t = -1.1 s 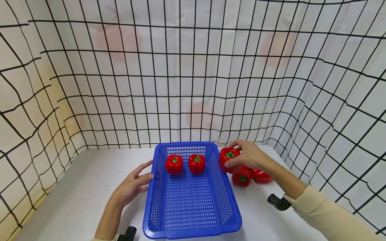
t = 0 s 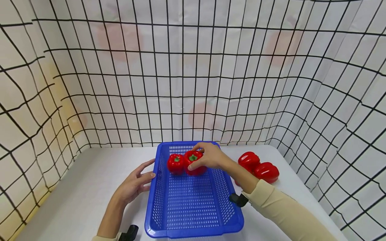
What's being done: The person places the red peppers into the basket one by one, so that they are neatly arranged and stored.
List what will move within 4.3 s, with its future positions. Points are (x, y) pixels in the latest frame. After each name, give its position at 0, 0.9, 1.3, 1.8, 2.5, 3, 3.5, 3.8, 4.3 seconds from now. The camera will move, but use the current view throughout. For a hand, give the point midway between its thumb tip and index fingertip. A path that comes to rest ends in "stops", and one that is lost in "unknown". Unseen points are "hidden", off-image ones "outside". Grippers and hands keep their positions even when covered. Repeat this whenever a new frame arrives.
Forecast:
red bell pepper: (195, 163) (179, 177) (178, 181) (178, 182) stops
right hand: (193, 159) (178, 173) (177, 177) (177, 179) (178, 180) (179, 180) (181, 179) (184, 177) (196, 172)

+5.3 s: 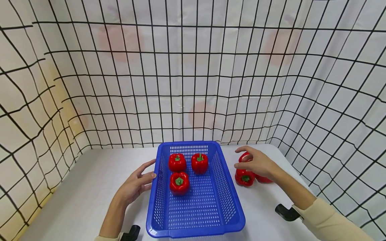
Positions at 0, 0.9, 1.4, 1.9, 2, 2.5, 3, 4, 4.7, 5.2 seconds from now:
red bell pepper: (265, 177) (265, 177) (265, 177) (265, 177) (265, 177) (267, 172) (267, 172) (267, 172) (267, 162) (255, 156)
right hand: (238, 159) (270, 155) (277, 159) (276, 162) (275, 162) (275, 162) (275, 165) (269, 168) (269, 160) (256, 153)

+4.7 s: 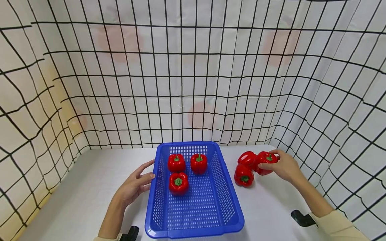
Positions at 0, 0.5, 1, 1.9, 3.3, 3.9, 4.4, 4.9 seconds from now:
red bell pepper: (265, 163) (254, 156) (241, 154) (219, 157) (205, 175) stops
right hand: (267, 160) (255, 153) (242, 149) (219, 153) (206, 172) (205, 174) stops

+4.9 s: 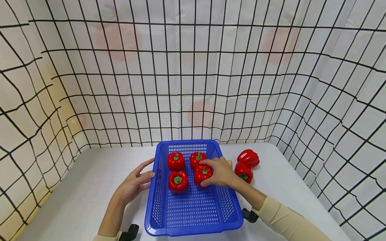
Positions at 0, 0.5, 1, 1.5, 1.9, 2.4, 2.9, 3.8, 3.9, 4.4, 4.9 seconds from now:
right hand: (204, 173) (205, 170) (214, 161) (230, 155) (238, 158) (241, 168) (242, 176) stops

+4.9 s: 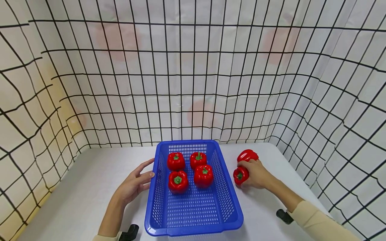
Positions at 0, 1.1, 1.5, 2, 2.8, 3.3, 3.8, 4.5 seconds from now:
red bell pepper: (242, 175) (243, 168) (241, 161) (235, 153) (210, 160) (199, 170) (189, 182) (179, 195)
right hand: (242, 177) (244, 168) (241, 160) (236, 151) (211, 159) (199, 169) (188, 180) (178, 195)

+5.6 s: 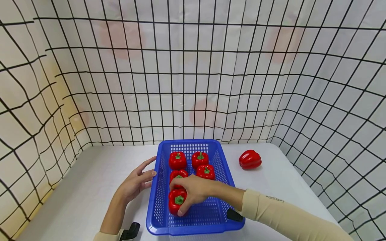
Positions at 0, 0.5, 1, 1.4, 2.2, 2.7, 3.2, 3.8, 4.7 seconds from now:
right hand: (178, 202) (179, 203) (180, 204) (181, 203) (192, 178) (211, 156) (233, 140) (251, 142) (260, 149)

